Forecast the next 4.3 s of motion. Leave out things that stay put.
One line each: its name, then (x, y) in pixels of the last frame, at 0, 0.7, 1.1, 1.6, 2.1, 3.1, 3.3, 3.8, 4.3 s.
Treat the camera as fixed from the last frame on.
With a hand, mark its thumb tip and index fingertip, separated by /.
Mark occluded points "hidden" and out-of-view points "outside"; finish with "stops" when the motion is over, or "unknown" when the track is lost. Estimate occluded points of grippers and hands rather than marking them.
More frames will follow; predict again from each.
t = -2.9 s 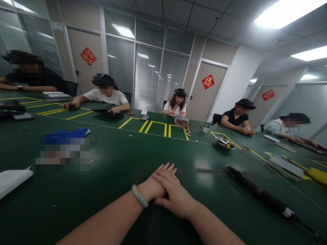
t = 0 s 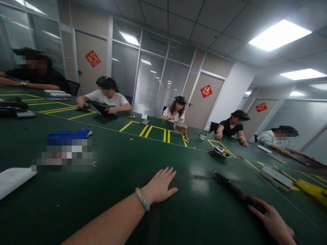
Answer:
black electric screwdriver: (241, 195) (156, 175) (155, 176) (156, 177) (157, 176) (154, 177) stops
black power cable: (296, 235) (296, 235) (200, 197) (202, 188) (197, 194) (193, 187) stops
left hand: (178, 189)/(178, 172) (173, 183)/(183, 166) (178, 187)/(180, 180) (178, 187)/(178, 184) (179, 188)/(178, 185) (180, 189)/(177, 184) (180, 183)/(176, 176) (100, 151)/(98, 149) (168, 174)/(168, 162)
right hand: (253, 205)/(253, 200) (172, 183)/(172, 170) (197, 196)/(197, 195) (192, 186)/(195, 185) (192, 194)/(189, 196) (190, 186)/(189, 184) (189, 187)/(188, 186) stops

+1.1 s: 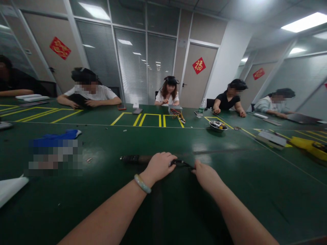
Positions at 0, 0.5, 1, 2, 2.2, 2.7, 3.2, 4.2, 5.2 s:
black power cable: (196, 171) (198, 163) (193, 170) (189, 163) (188, 163) (187, 163) (187, 164) (188, 165) (185, 163)
left hand: (176, 166)/(177, 159) (175, 166)/(176, 164) (177, 167)/(176, 164) (178, 168)/(175, 164) (176, 162)/(173, 157) (89, 148)/(88, 146) (163, 157)/(162, 146) (177, 166)/(176, 164) (176, 166)/(175, 164)
right hand: (195, 170)/(196, 169) (190, 163)/(193, 161) (191, 169)/(188, 171) (188, 163)/(186, 161) (187, 164)/(186, 163) (186, 164)/(186, 164) (186, 164)/(186, 165) (184, 166)/(184, 166) (181, 164)/(180, 164)

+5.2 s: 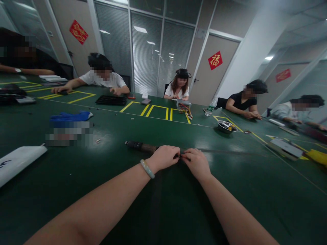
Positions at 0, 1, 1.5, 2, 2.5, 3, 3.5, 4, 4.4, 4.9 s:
black electric screwdriver: (153, 149) (212, 160) (258, 168) (258, 168) (258, 168) (258, 168) (258, 168) (258, 168) (257, 168) (244, 162)
black power cable: (188, 157) hidden hidden (325, 221) stops
left hand: (179, 159)/(178, 156) (180, 157)/(182, 144) (179, 158)/(178, 146) (175, 160)/(180, 149) (175, 162)/(179, 149) unknown

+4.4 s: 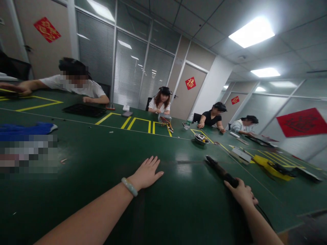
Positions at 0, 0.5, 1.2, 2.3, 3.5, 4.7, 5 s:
black electric screwdriver: (223, 174) (214, 170) (135, 167) (133, 166) (142, 166) stops
black power cable: (265, 215) (265, 215) (265, 215) (177, 166) (185, 168) stops
left hand: (164, 172)/(161, 161) (164, 173)/(163, 157) (166, 164)/(169, 153) (161, 171)/(160, 165) (160, 169)/(161, 166) (163, 172)/(162, 169) (162, 171)/(162, 169)
right hand: (226, 179)/(236, 179) (224, 180)/(227, 175) (154, 168)/(151, 160) (174, 169)/(177, 166) (170, 174)/(168, 172) (167, 172)/(168, 171) (168, 171)/(168, 170)

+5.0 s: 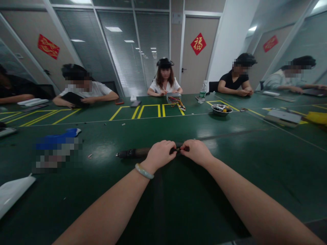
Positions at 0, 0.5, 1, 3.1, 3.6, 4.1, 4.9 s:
black electric screwdriver: (147, 152) (147, 153) (146, 153) (255, 144) stops
left hand: (176, 153)/(175, 150) (176, 152)/(175, 150) (175, 152)/(175, 148) (174, 151)/(171, 140) (171, 157)/(174, 144) (172, 155)/(173, 144) (174, 151)/(172, 140)
right hand: (182, 151)/(183, 150) (181, 152)/(182, 151) (181, 151)/(181, 151) (250, 141)/(260, 129) (162, 160)/(156, 149) (168, 161)/(161, 149) (182, 144)/(181, 133)

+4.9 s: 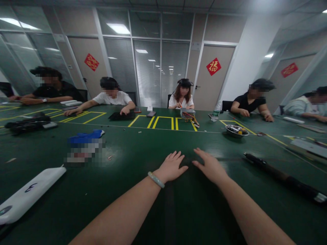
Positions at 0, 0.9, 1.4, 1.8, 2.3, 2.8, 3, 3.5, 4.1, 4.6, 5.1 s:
black electric screwdriver: (281, 177) (267, 171) (215, 160) (189, 165) (178, 162) (168, 164) (166, 162) (164, 162) stops
black power cable: hidden (325, 207) (325, 207) (325, 207) (221, 169) (205, 168) (205, 174) (206, 156) (200, 166) stops
left hand: (188, 167)/(185, 155) (187, 166)/(185, 155) (190, 161)/(189, 146) (195, 167)/(193, 149) (184, 167)/(185, 158) (181, 167)/(183, 156) (187, 170)/(188, 163) (189, 168)/(188, 164) stops
right hand: (196, 162)/(195, 150) (254, 161)/(264, 164) (208, 158)/(211, 155) (196, 170)/(192, 153) (224, 173)/(224, 170) (203, 172)/(203, 171) (207, 181)/(206, 178) (205, 156)/(204, 157) (195, 168)/(197, 168) stops

